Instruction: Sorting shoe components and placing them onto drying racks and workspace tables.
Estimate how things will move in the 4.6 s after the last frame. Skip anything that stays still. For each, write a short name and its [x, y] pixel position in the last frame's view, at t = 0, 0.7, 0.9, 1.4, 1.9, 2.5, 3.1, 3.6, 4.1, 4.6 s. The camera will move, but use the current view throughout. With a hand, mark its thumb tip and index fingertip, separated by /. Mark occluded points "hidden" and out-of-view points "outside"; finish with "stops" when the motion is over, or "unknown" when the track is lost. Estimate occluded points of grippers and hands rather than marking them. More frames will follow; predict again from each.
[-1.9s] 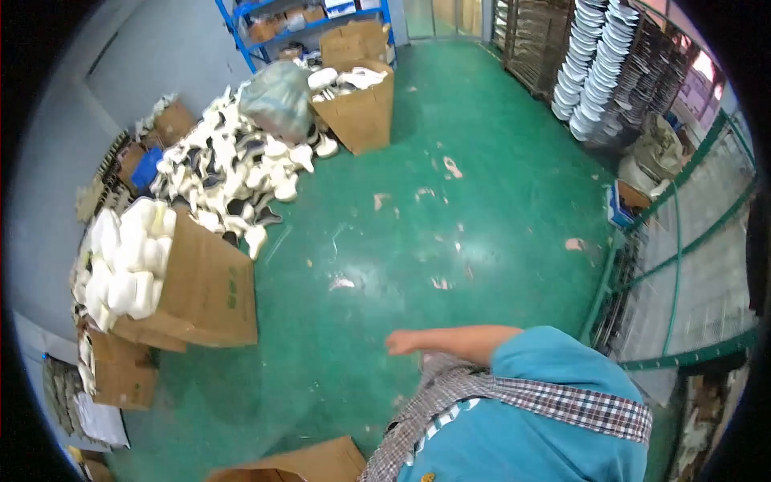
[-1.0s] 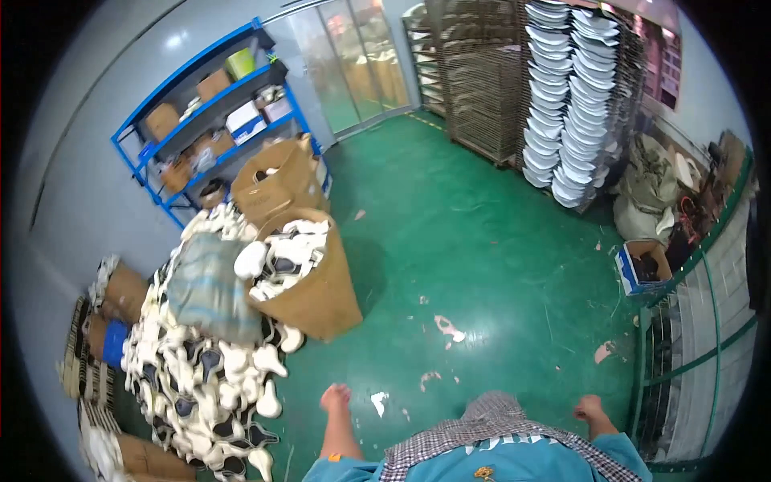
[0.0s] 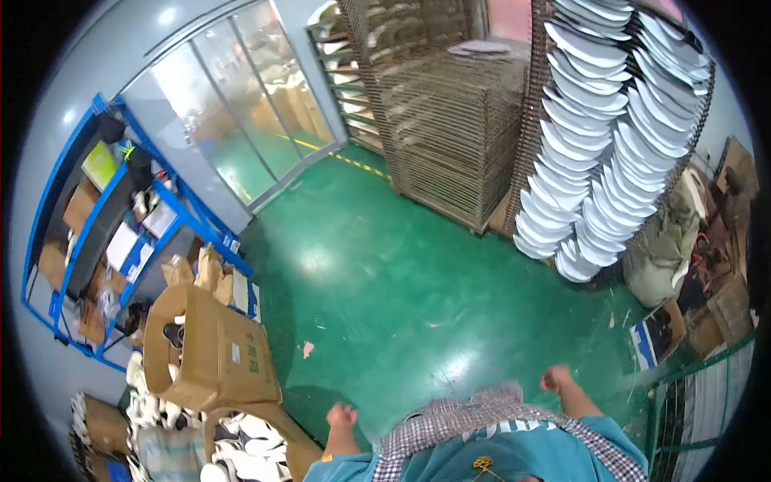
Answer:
brown metal wire drying rack: [448, 120] [448, 120] [448, 120] [430, 115] [414, 104] [418, 111] [412, 116] [396, 116] [407, 142] [394, 165]
left hand: [340, 406]/[342, 406] [330, 292]/[331, 296] [324, 239]/[324, 243] [322, 89]/[327, 92] [329, 67]/[338, 68] [334, 72]/[346, 77] [312, 81]/[322, 83] [270, 99]/[280, 99] [260, 126]/[269, 124] [227, 170]/[239, 163]
right hand: [546, 370]/[544, 372] [484, 160]/[483, 160] [501, 142]/[499, 144] [500, 110]/[500, 114] [513, 123]/[508, 123] [510, 117]/[513, 124] [489, 126]/[498, 130] [462, 151]/[468, 157] [493, 198]/[495, 199] [521, 258]/[519, 251]

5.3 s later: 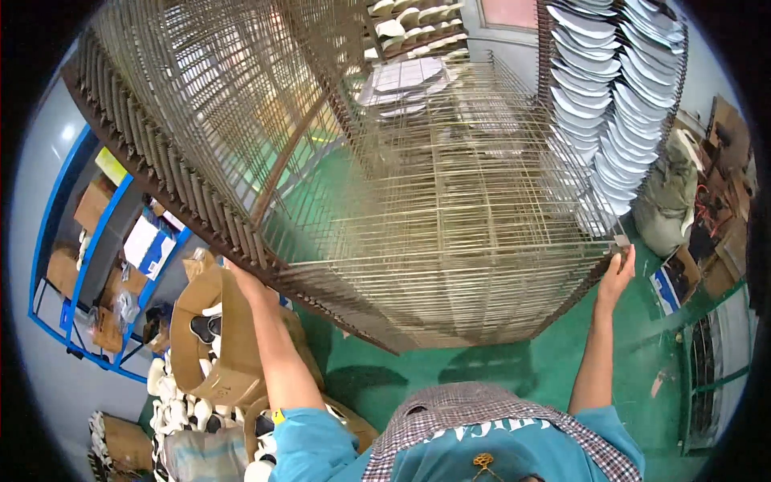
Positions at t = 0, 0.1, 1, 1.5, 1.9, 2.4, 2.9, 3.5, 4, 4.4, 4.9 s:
brown metal wire drying rack: [422, 187] [422, 199] [539, 447] [625, 468] [626, 474] [593, 431] [545, 323] [510, 359] [521, 345] [552, 345] [646, 398]
left hand: [231, 255]/[240, 240] [236, 282]/[247, 263] outside unknown
right hand: [618, 258]/[625, 245] [614, 277]/[630, 261] unknown

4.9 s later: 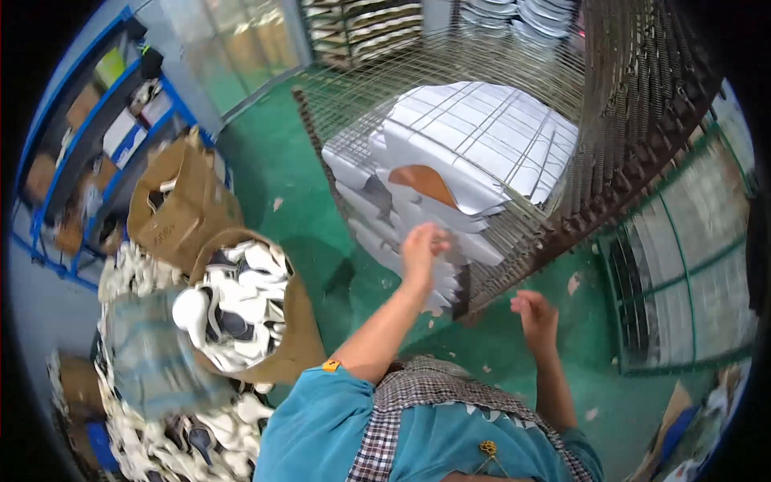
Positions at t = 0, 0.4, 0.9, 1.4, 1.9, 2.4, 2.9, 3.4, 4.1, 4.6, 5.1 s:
stack of white-backed leather sheets: [476, 145] [535, 171] [546, 184] [532, 189] [545, 200] [535, 204] [531, 206] [542, 209] [537, 212] [531, 213] [529, 208]
left hand: [432, 228]/[436, 227] [451, 167]/[448, 148] [481, 194]/[463, 200] [435, 223]/[437, 225] [469, 227]/[472, 227] [465, 220]/[471, 216] [483, 258]/[482, 239] [464, 252]/[464, 248] [477, 251]/[477, 240] [497, 254]/[495, 249] [484, 259]/[480, 251]
right hand: [524, 302]/[521, 294] [510, 237]/[526, 221] [523, 268]/[523, 263] [504, 284]/[507, 280] [530, 301]/[545, 291] [542, 261]/[540, 251] [554, 260]/[558, 250] [563, 272]/[565, 261] [551, 276]/[551, 267] stops

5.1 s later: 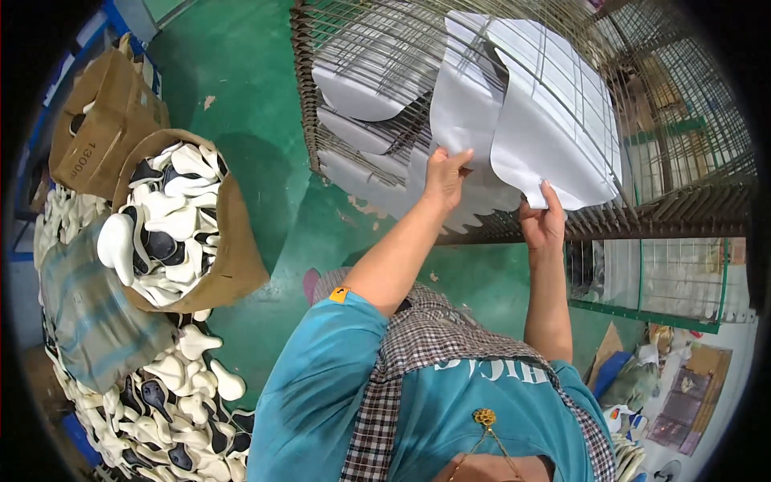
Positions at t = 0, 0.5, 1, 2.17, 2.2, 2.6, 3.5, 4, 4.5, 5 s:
stack of white-backed leather sheets: [530, 108] [541, 109] [556, 113] [531, 110] [531, 110] [537, 104] [549, 129] [551, 126] stops
left hand: [471, 151]/[464, 143] [459, 153]/[457, 140] [430, 108]/[415, 91] [482, 150]/[469, 137] [482, 151]/[469, 138] [504, 149]/[501, 143] [518, 180]/[521, 181] [499, 162]/[499, 163] [487, 173]/[481, 165] [496, 157]/[490, 149]
right hand: [545, 183]/[542, 175] [526, 178]/[526, 171] [531, 177]/[520, 171] [524, 209]/[522, 211] [521, 207]/[519, 209] [530, 204]/[526, 202] [536, 193]/[528, 182] [537, 195]/[529, 186] [533, 185]/[526, 179] [521, 184]/[523, 178]

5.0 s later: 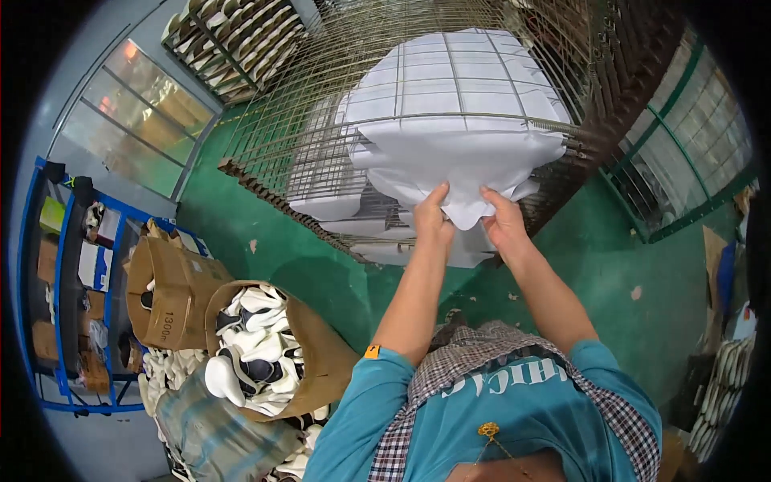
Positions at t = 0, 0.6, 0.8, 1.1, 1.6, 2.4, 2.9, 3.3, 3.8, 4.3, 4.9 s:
stack of white-backed leather sheets: [455, 124] [459, 142] [456, 162] [430, 246] [403, 374] [388, 331] [400, 322] [389, 318] stops
stack of white-backed leather sheets: [420, 223] [420, 223] [420, 223] [420, 223] [420, 223] [420, 223] [420, 223] [420, 223] [420, 223] [420, 223] [448, 242]
left hand: [445, 184]/[442, 179] [453, 207]/[443, 191] [457, 238]/[443, 216] [431, 346]/[420, 313] [401, 372]/[402, 364] [413, 364]/[418, 361] [409, 332]/[408, 332] [422, 262]/[430, 264] [435, 258]/[431, 256] [439, 241]/[438, 238] [443, 233]/[445, 222]
right hand: [483, 189]/[486, 181] [493, 197]/[494, 186] [499, 227]/[496, 210] [485, 329]/[484, 300] [430, 361]/[427, 354] [422, 347]/[425, 338] [465, 303]/[474, 297] [481, 260]/[481, 254] [477, 259]/[478, 252] [482, 248]/[484, 242] [476, 235]/[468, 228]

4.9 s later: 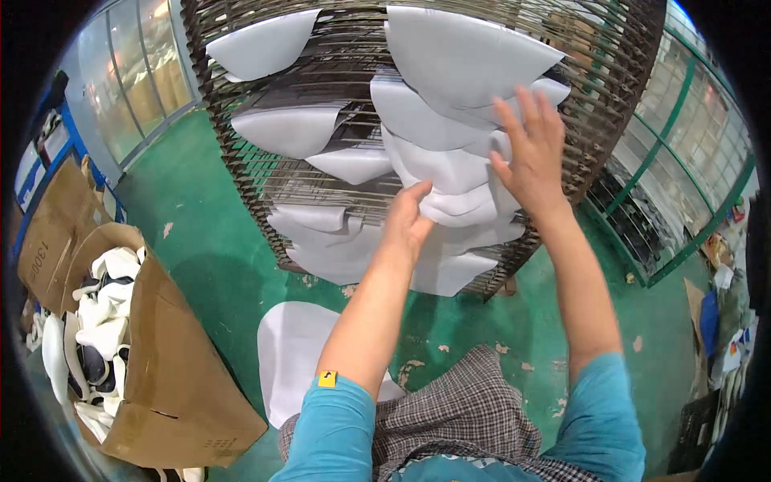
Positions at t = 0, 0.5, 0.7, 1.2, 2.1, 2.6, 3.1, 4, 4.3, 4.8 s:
stack of white-backed leather sheets: [464, 120] [472, 114] [476, 109] [472, 100] [414, 190] [304, 372] [282, 346] [320, 360] stops
left hand: [429, 182]/[431, 173] [439, 167]/[435, 151] [441, 155]/[439, 138] [437, 154]/[436, 137] [378, 275]/[364, 257] [275, 357]/[269, 339] [229, 336]/[225, 325] [259, 386]/[254, 384] [263, 223]/[266, 219] [275, 120]/[269, 143]
right hand: [504, 153]/[502, 104] [494, 96]/[482, 81] [504, 107]/[499, 87] [508, 129]/[482, 108] [436, 330]/[422, 296] [394, 349]/[376, 319] [375, 293]/[367, 294] [358, 261]/[351, 256] [395, 177]/[401, 169] [368, 162]/[371, 167]

